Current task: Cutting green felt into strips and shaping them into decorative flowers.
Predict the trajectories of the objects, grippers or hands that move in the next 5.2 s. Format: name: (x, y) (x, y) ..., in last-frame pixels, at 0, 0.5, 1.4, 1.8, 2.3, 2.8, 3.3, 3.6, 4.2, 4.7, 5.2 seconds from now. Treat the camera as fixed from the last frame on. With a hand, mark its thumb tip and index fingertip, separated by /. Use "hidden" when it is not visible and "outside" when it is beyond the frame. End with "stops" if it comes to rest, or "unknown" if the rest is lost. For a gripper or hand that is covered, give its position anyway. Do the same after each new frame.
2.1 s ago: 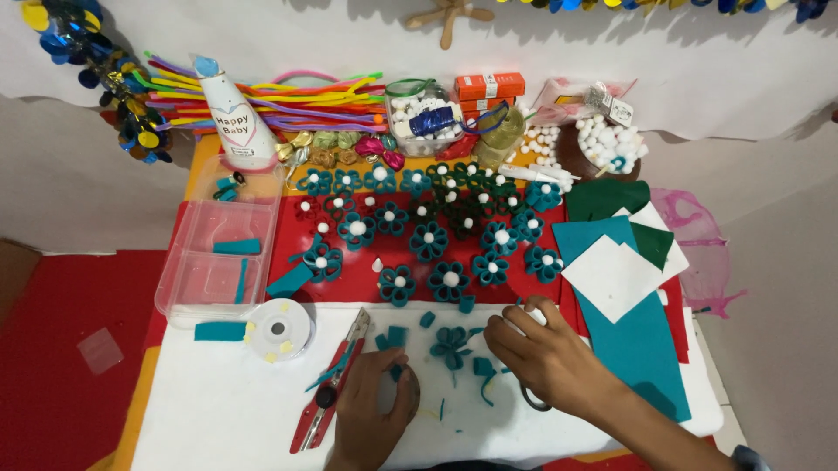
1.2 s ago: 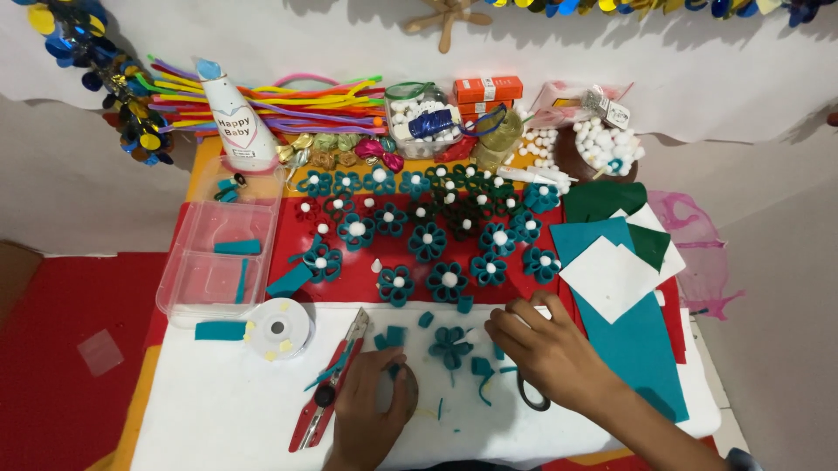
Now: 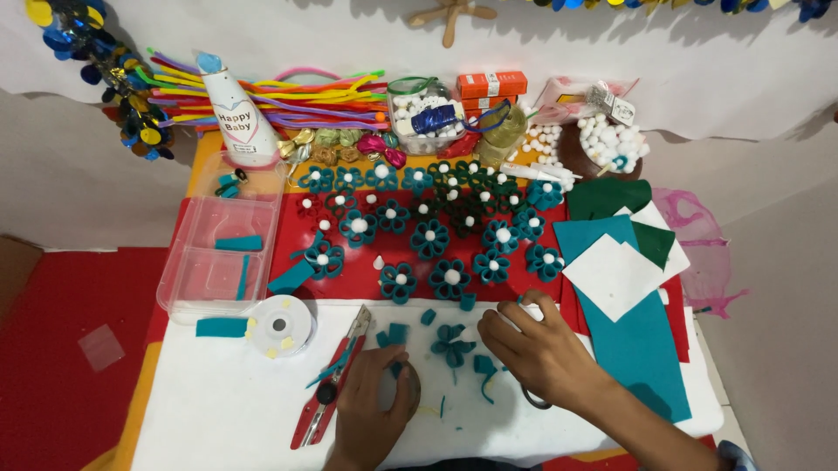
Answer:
small white glue bottle: (530, 311) (530, 311) (539, 313) (538, 313) (538, 312) (539, 312) (538, 320) (540, 325) (537, 326) (560, 267) (561, 222)
right hand: (497, 323)/(485, 325) (494, 323)/(486, 327) (503, 327)/(493, 327) (501, 327)/(492, 328) (504, 327)/(492, 326) (501, 326)/(492, 326) (518, 329)/(504, 319) (517, 331)/(504, 322) (519, 330)/(504, 320) (555, 273)/(564, 275) (545, 230)/(567, 234)

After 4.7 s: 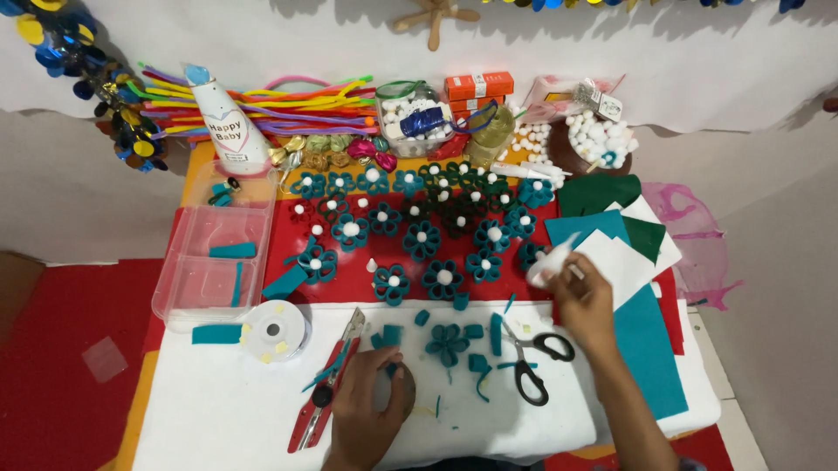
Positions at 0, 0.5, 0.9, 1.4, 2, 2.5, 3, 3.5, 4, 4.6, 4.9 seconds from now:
small white glue bottle: (550, 264) (551, 220) (546, 231) stops
white pom-pom: hidden hidden hidden hidden (536, 137) (567, 136) (519, 236) (467, 347) (458, 347) (448, 347) (449, 347)
right hand: (546, 271)/(555, 272) (537, 229)/(559, 232) (612, 204)/(608, 192) (516, 149)/(517, 147) (542, 145)/(529, 130) (567, 141)/(576, 135) (513, 283)/(515, 292) (471, 349)/(463, 345) (458, 351)/(447, 349) (451, 356)/(441, 347) (453, 349)/(450, 344)

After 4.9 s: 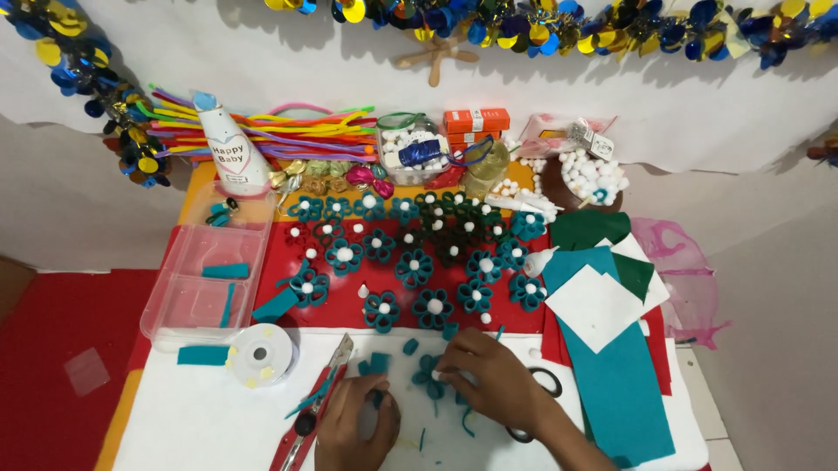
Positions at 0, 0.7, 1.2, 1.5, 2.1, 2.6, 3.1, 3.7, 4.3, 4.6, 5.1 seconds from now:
left hand: (391, 395)/(381, 379) (392, 398)/(383, 381) (397, 400)/(386, 381) (424, 421)/(404, 369) (436, 404)/(427, 348) (435, 399)/(435, 350) (427, 398)/(428, 346) (425, 395)/(427, 346) (426, 392)/(427, 349) (423, 398)/(427, 351) (429, 391)/(428, 353)
right hand: (440, 376)/(437, 371) (442, 377)/(437, 374) (449, 371)/(444, 356) (451, 401)/(451, 365) (483, 370)/(482, 336) (452, 383)/(442, 356) (439, 401)/(445, 355) (445, 398)/(454, 352) (438, 391)/(442, 352) (448, 389)/(447, 351) (439, 371)/(436, 366)

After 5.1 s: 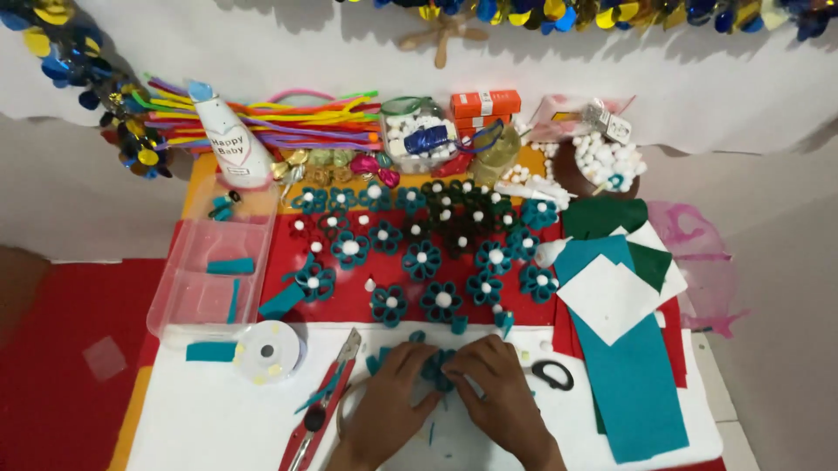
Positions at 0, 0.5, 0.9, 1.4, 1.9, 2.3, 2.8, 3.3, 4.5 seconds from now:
left hand: (439, 390)/(437, 351) (441, 391)/(437, 353) (450, 388)/(445, 350) (451, 391)/(467, 354) (428, 401)/(427, 351) (417, 375)/(445, 345) (457, 394)/(441, 337) (448, 394)/(442, 335) (420, 380)/(435, 337)
right hand: (448, 372)/(446, 367) (452, 370)/(447, 352) (480, 375)/(481, 361) (504, 392)/(498, 386) (468, 385)/(471, 353) (461, 389)/(460, 369) (460, 385)/(461, 350) (461, 376)/(458, 348) (463, 372)/(462, 362)

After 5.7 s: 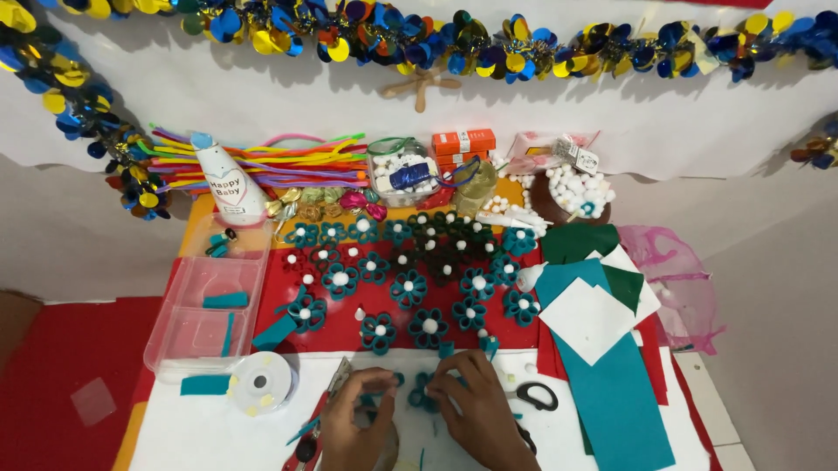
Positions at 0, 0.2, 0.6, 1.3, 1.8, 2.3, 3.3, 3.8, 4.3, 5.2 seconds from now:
teal felt flower: (424, 392) (423, 393) (428, 395) (458, 383) (474, 405) (470, 406) (466, 413) (467, 412) (459, 399) (441, 409)
white pom-pom: hidden hidden (430, 393) hidden hidden hidden hidden hidden (464, 399) (440, 412)
left hand: (390, 389)/(390, 374) (389, 389)/(388, 373) (391, 389)/(390, 373) (391, 387)/(390, 371) (416, 403)/(405, 382) (458, 416)/(472, 404) (456, 412)/(462, 419) (458, 418)/(465, 411) (436, 417)/(423, 366) (424, 426)/(441, 384)
right hand: (429, 390)/(431, 386) (428, 392)/(430, 389) (425, 416)/(426, 375) (472, 365)/(448, 357) (495, 395)/(455, 372) (484, 403)/(449, 374) (475, 414)/(443, 384) (481, 407)/(452, 380) (452, 419)/(453, 355) (458, 424)/(442, 388)

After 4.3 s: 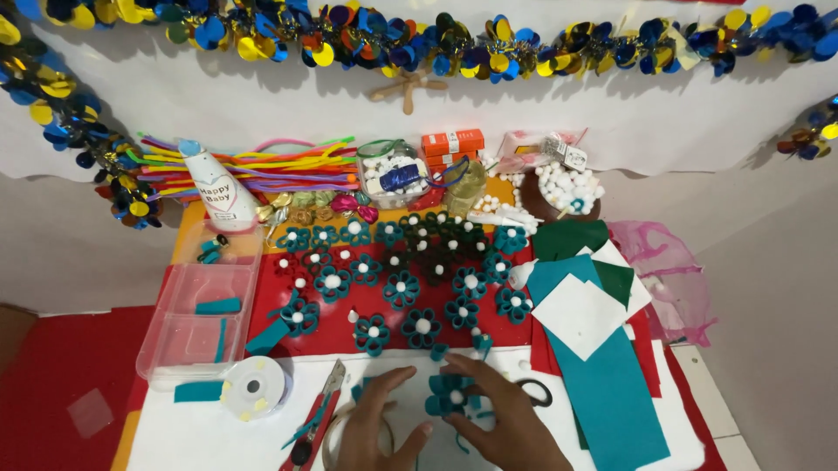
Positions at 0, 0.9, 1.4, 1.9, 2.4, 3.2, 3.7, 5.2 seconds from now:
teal felt flower: (452, 396) (436, 408) (433, 409) (428, 411) (430, 401) (322, 329) (325, 328) (325, 336)
white pom-pom: (457, 396) (435, 411) (434, 410) hidden hidden hidden hidden hidden
left hand: (429, 416)/(416, 365) (419, 426)/(436, 384) (418, 431)/(427, 385) (431, 429)/(439, 388) (442, 446)/(453, 398) (332, 354)/(337, 316) (346, 353)/(341, 312) (405, 314)/(396, 278)
right hand: (446, 417)/(445, 354) (453, 422)/(436, 388) (448, 420)/(442, 403) (439, 414)/(436, 410) (475, 396)/(473, 393) (494, 408)/(490, 408) (497, 412)/(504, 426) (482, 413)/(484, 415)

